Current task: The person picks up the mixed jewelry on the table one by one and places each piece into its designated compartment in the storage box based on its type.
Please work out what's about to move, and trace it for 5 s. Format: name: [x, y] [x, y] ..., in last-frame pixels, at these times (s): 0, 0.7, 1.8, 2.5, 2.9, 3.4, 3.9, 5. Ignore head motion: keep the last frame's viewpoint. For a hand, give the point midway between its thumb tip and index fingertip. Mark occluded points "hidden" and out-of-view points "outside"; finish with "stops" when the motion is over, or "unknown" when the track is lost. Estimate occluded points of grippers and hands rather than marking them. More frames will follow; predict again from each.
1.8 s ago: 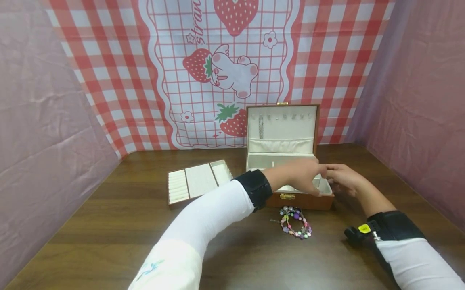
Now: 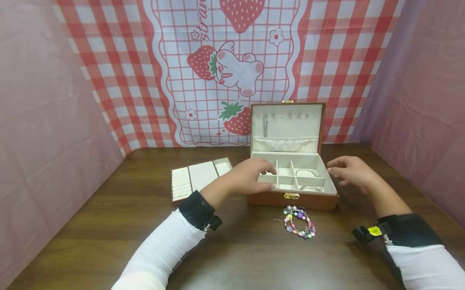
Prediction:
colorful beaded necklace: [299, 225] [299, 225] [299, 225] [298, 229] [293, 219] [282, 209] [279, 186] [283, 163]
left hand: [278, 179] [254, 182] [225, 171] [228, 174] [229, 175] [231, 176] [231, 176] [274, 176]
right hand: [330, 168] [312, 172] [296, 219] [297, 227] [292, 207] [279, 184] [273, 165] [279, 135]

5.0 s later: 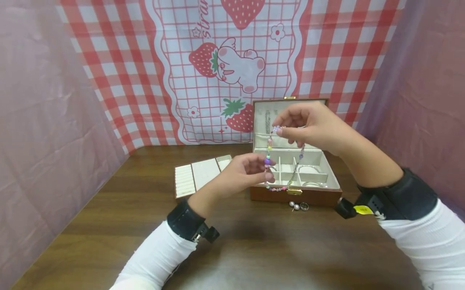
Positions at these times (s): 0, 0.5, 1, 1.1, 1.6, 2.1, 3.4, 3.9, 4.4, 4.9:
colorful beaded necklace: [285, 159] [276, 162] [268, 162] [269, 162] [264, 162] [277, 157] [288, 138] [298, 129] [302, 118] [307, 121]
left hand: [276, 171] [260, 159] [268, 144] [270, 143] [270, 143] [267, 146] [257, 168] [257, 174] stops
right hand: [280, 130] [290, 140] [284, 159] [282, 161] [277, 149] [283, 131] [281, 109] [291, 104] [299, 94] [305, 96]

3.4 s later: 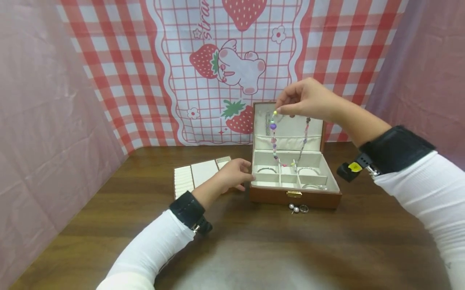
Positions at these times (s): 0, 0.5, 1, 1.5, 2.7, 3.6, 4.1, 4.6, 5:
colorful beaded necklace: [289, 140] [298, 131] [302, 120] [307, 123] [303, 132] [302, 134] [300, 135] [297, 133] [297, 129]
right hand: [282, 111] [292, 106] [299, 96] [306, 98] [311, 112] [313, 119] [315, 139] [307, 147] [295, 149]

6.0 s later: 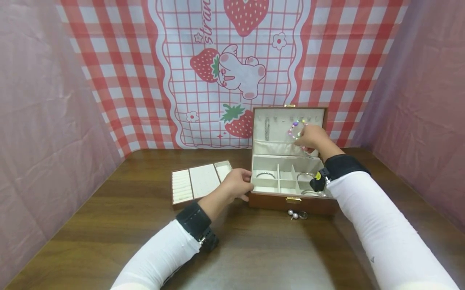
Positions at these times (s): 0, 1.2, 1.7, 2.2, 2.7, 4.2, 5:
left hand: [256, 180] [285, 142] [293, 131] [298, 137] [295, 142] stops
right hand: [303, 144] [313, 137] [312, 133] [314, 127] [313, 123] [310, 134] [312, 143]

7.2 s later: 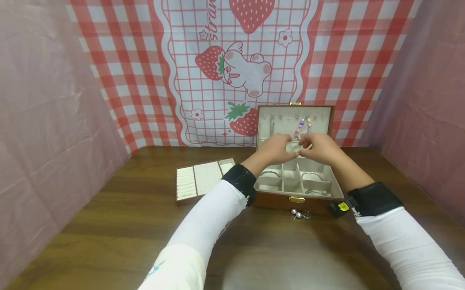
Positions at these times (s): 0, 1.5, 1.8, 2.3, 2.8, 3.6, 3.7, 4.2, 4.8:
pearl earring: [299, 215] [299, 215] [299, 215] [299, 215] [297, 216] [290, 211] [289, 210] [284, 207] [266, 201]
left hand: [297, 148] [247, 179] [242, 186] [244, 189] [244, 190] [242, 188] [240, 185] [226, 182] [205, 179]
right hand: [303, 148] [297, 183] [301, 196] [302, 215] [303, 218] [300, 220] [297, 218] [284, 209] [267, 202]

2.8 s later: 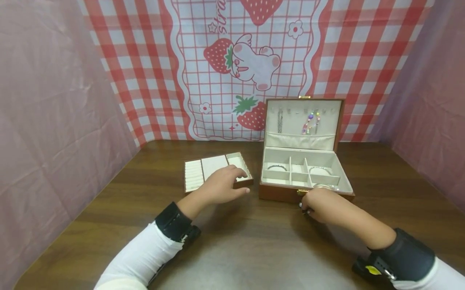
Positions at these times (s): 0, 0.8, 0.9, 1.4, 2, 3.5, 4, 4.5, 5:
pearl earring: [305, 210] [298, 206] [297, 205] [292, 202] [274, 195] [215, 172] [209, 177] stops
left hand: [252, 183] [250, 181] [248, 179] [234, 175] [213, 173] [192, 169] stops
right hand: [311, 212] [308, 214] [305, 212] [292, 203] [275, 196] [219, 172] [212, 176] stops

